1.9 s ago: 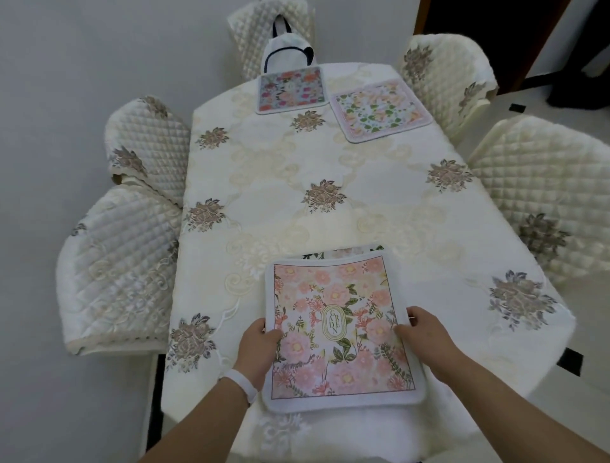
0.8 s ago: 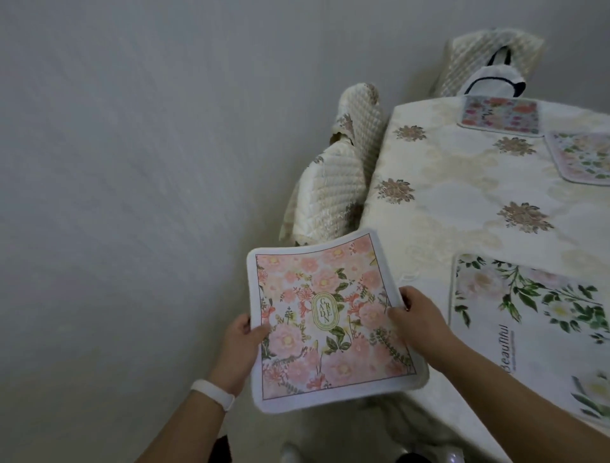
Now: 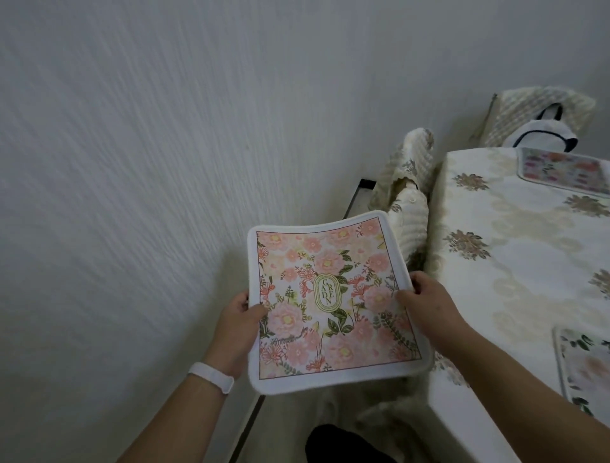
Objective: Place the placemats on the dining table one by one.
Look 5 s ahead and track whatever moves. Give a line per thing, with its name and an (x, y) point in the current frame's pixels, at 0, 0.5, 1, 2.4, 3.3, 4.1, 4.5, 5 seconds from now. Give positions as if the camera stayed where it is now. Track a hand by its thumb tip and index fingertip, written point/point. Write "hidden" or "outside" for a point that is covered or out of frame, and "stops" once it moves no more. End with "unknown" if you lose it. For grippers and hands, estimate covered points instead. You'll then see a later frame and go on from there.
pink floral placemat: (334, 300) (351, 218) (431, 201) (481, 212) (478, 216) (476, 220) (468, 224) (469, 230)
left hand: (267, 308)/(274, 296) (304, 204)/(309, 198) (391, 164)/(398, 160) (462, 153)/(473, 149) (483, 164)/(491, 166) (475, 178)/(493, 181) (504, 185)/(524, 194) (509, 188)/(531, 189)
right hand: (396, 291)/(393, 282) (400, 204)/(398, 197) (484, 195)/(483, 189) (502, 203)/(508, 198) (482, 203)/(486, 201) (471, 189)/(491, 200) (494, 185)/(520, 197) (514, 196)/(538, 206)

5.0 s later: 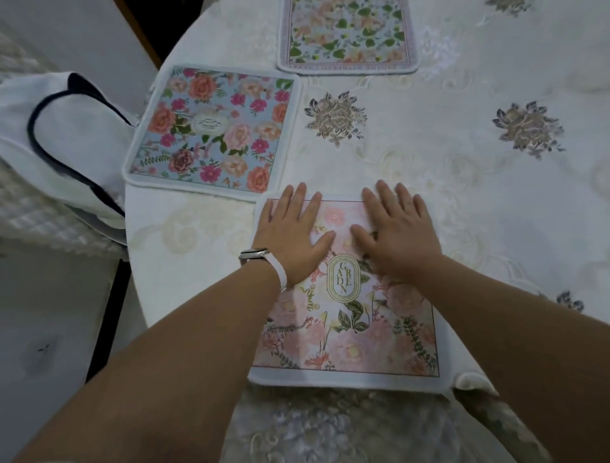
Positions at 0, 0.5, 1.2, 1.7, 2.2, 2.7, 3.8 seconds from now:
pink floral placemat: (343, 282) (344, 277) (344, 274) (343, 272) (360, 275) stops
left hand: (330, 231)/(316, 191) (298, 287)/(274, 242) (344, 376)/(328, 301) (280, 371)/(277, 307) (441, 387)/(430, 345) outside outside
right hand: (356, 225)/(368, 189) (384, 291)/(396, 248) (342, 367)/(347, 309) (468, 360)/(477, 310) outside/(604, 333) outside outside

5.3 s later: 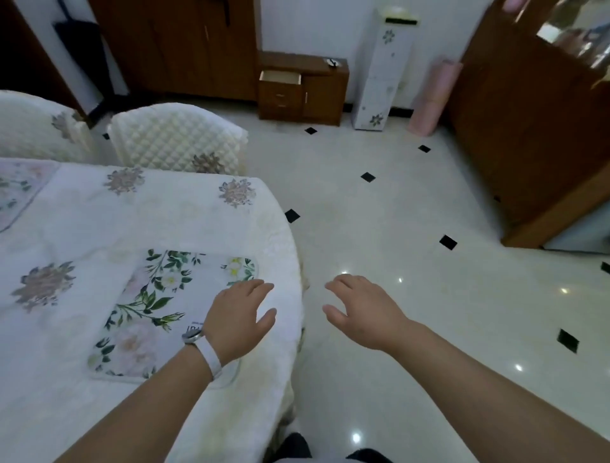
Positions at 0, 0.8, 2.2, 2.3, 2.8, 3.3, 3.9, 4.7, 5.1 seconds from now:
white "Beautiful" placemat with green leaves: (172, 313) (172, 313) (219, 316) (221, 316) (214, 384) outside outside outside outside
left hand: (272, 310)/(268, 288) (201, 350)/(195, 350) (240, 346)/(226, 354) (238, 350)/(222, 357) (234, 455)/outside outside unknown
right hand: (325, 304)/(326, 282) (209, 277)/(197, 268) (178, 277)/(174, 275) (186, 274)/(180, 273) (178, 317)/(179, 314) outside outside outside outside

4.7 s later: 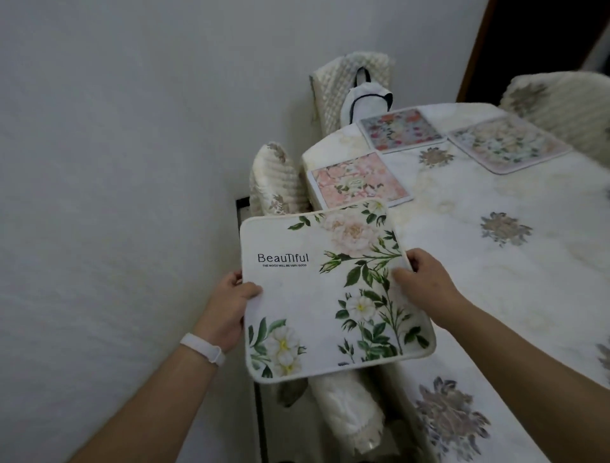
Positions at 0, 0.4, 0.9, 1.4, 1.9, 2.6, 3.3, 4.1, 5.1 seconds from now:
white "Beautiful" placemat with green leaves: (332, 288) (381, 262) (397, 278) (421, 292) (421, 298) (418, 308) (420, 299) (424, 295) (424, 284)
left hand: (260, 291)/(259, 277) (331, 225)/(337, 215) (372, 226)/(382, 220) (399, 242)/(409, 240) (406, 262)/(425, 256) (467, 274)/(487, 267) (398, 265)/(413, 242) (370, 296)/(401, 277) (426, 341)/(449, 329)
right hand: (394, 268)/(395, 263) (446, 280)/(449, 276) (440, 315)/(443, 313) (454, 334)/(458, 331) (429, 311)/(459, 312) (457, 277)/(491, 273) (429, 315)/(470, 318) (379, 297)/(409, 293) (500, 438)/(527, 440)

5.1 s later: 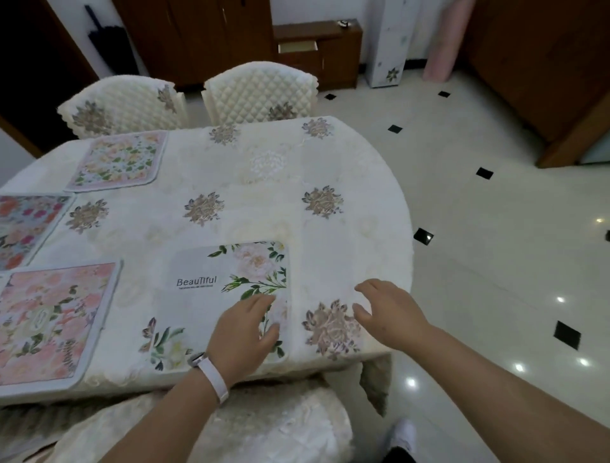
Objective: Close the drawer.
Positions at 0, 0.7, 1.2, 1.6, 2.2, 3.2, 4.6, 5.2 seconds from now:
left hand: (276, 324)/(273, 298) (487, 258)/(477, 237) (498, 199)/(490, 186) (483, 129)/(475, 121) (480, 69)/(473, 57) (406, 30)/(397, 26) outside (278, 2)/(277, 0)
right hand: (354, 301)/(355, 283) (566, 256)/(556, 237) (542, 197)/(537, 188) (538, 119)/(534, 114) (526, 64)/(521, 63) (435, 16)/(432, 17) outside outside

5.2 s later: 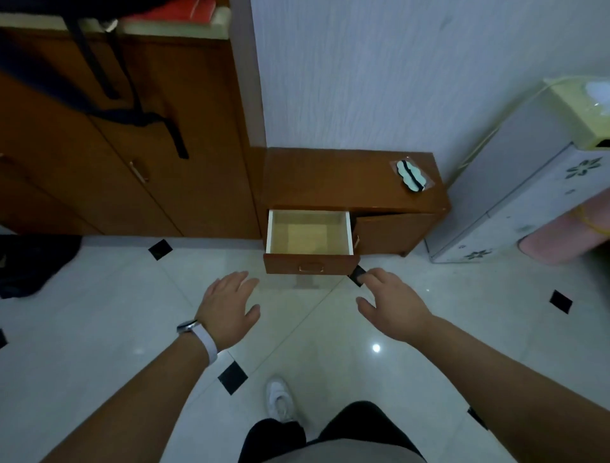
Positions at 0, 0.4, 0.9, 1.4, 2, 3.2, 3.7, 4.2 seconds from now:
wooden drawer with white interior: (310, 242) (310, 242) (310, 242) (308, 241) (308, 234) (310, 224) (309, 219) (309, 219)
left hand: (258, 304)/(255, 277) (276, 264)/(275, 247) (295, 263)/(288, 247) (296, 263)/(292, 246) (293, 245)/(288, 231) (290, 229)/(285, 215) (290, 218)/(289, 206) (291, 222)/(290, 207)
right hand: (359, 296)/(360, 276) (349, 268)/(352, 254) (340, 263)/(343, 251) (329, 260)/(335, 245) (328, 246)/(337, 231) (326, 228)/(334, 214) (325, 215)/(335, 200) (325, 216)/(335, 201)

